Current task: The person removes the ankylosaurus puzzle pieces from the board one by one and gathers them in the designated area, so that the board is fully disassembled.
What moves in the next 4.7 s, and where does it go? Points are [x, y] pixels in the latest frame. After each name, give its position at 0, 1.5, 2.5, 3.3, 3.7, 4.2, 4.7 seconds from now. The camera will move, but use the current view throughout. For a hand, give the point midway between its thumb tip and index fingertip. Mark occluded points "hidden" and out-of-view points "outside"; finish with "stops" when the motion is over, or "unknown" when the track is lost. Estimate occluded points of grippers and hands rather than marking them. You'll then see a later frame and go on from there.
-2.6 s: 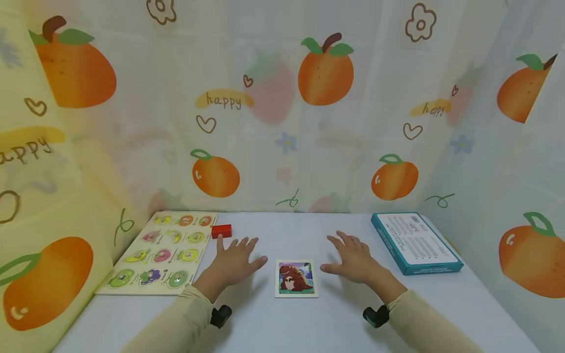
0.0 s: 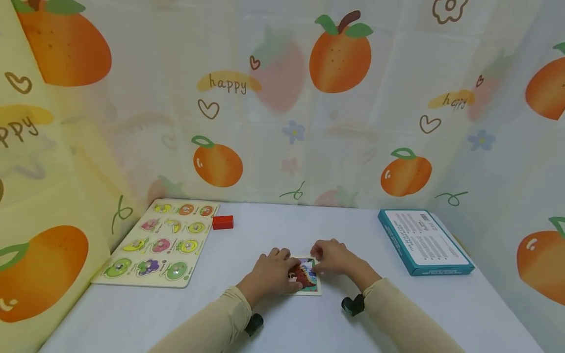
white, purple and green puzzle piece: [311, 266] [309, 264] [349, 324] [344, 318] stops
lilac and brown puzzle piece: [301, 265] [301, 265] [301, 265] [301, 265] [301, 264] [301, 264] [319, 260]
right hand: [307, 263] [306, 263] [344, 320] [308, 273] [302, 263] [301, 264] [322, 263]

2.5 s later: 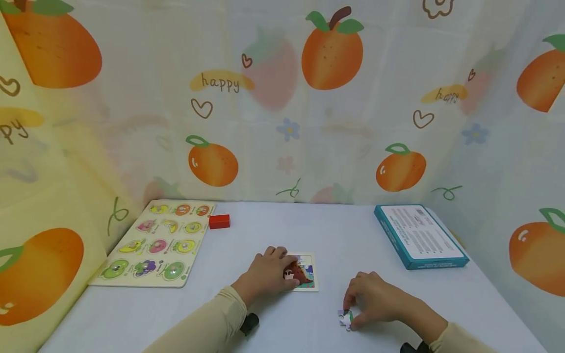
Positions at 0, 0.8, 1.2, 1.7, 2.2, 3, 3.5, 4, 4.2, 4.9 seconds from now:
lilac and brown puzzle piece: [298, 261] [298, 261] [298, 261] [298, 261] [315, 257] [334, 289] stops
left hand: [293, 269] [292, 269] [288, 270] [287, 269] [287, 269] [285, 266] [278, 270] [278, 276] stops
right hand: [341, 316] [305, 270] [299, 260] [298, 261] [318, 259] [327, 280] [284, 259] stops

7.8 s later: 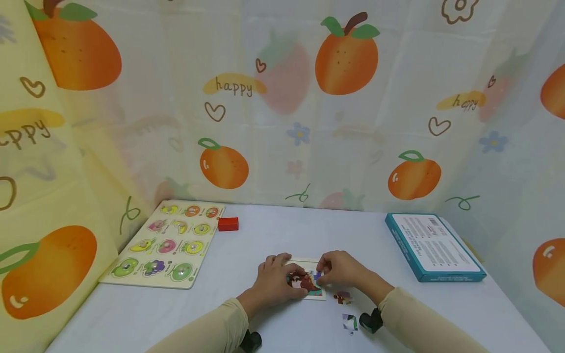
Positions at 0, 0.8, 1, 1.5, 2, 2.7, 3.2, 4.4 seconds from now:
blue and brown puzzle piece: [315, 277] [316, 277] [316, 277] [316, 278] [348, 270] [363, 275] stops
left hand: [301, 281] [300, 281] [301, 280] [300, 282] [301, 281] [300, 281] [291, 282] [289, 282]
right hand: [312, 277] [321, 269] [319, 272] [311, 279] [343, 274] [352, 275] [302, 274] [302, 275]

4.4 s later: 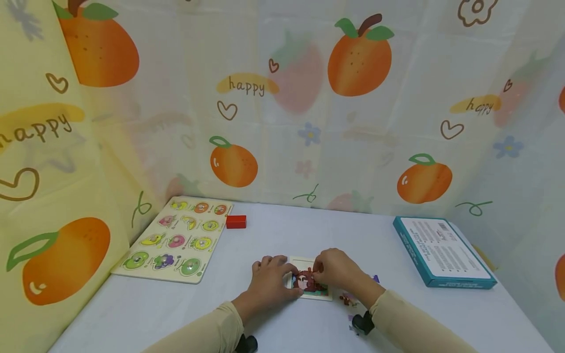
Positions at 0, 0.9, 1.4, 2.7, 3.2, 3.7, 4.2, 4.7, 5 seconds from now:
dark brown puzzle piece: [310, 277] [334, 269] [383, 303] hidden hidden hidden hidden [384, 305] [384, 305]
dinosaur face puzzle piece: [300, 280] [300, 280] [300, 280] [300, 278] [299, 278] [300, 278] [323, 273] [388, 314] [393, 337]
right hand: [309, 275] [331, 268] [379, 301] [301, 277] [301, 276] [301, 277] [323, 276] [388, 315] [392, 335]

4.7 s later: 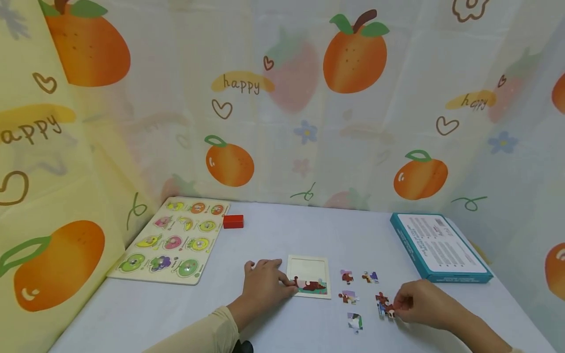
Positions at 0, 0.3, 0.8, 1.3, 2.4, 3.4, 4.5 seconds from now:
dinosaur face puzzle piece: [387, 311] [391, 333] stops
teal corner puzzle piece with tail: [320, 288] [320, 288] [320, 288] [321, 286] [402, 280] stops
brown puzzle piece with green edge: [310, 287] [310, 287] [310, 287] [310, 287] [310, 287] [310, 287] [328, 283]
left hand: [289, 289] [289, 288] [297, 283] [303, 288] [303, 287] [291, 283] [290, 286]
right hand: [387, 312] [391, 331] [339, 300] [317, 289] [395, 282] [312, 289] [333, 285]

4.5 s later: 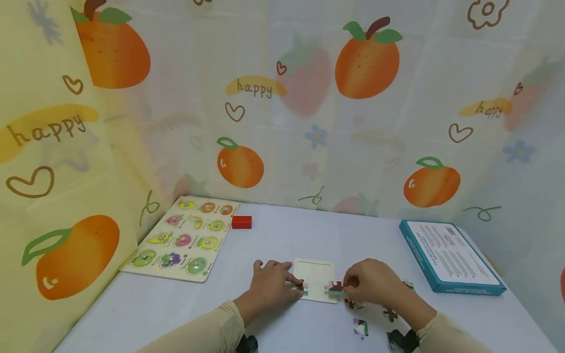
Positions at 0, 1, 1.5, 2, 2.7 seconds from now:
brown puzzle piece with green edge: [335, 287] [419, 315] [420, 314] [420, 314] hidden
green corner puzzle piece with foot: [302, 289] [302, 289] [302, 289] [303, 287] [372, 312]
right hand: [339, 290] [420, 316] [328, 295] [301, 284] [371, 310]

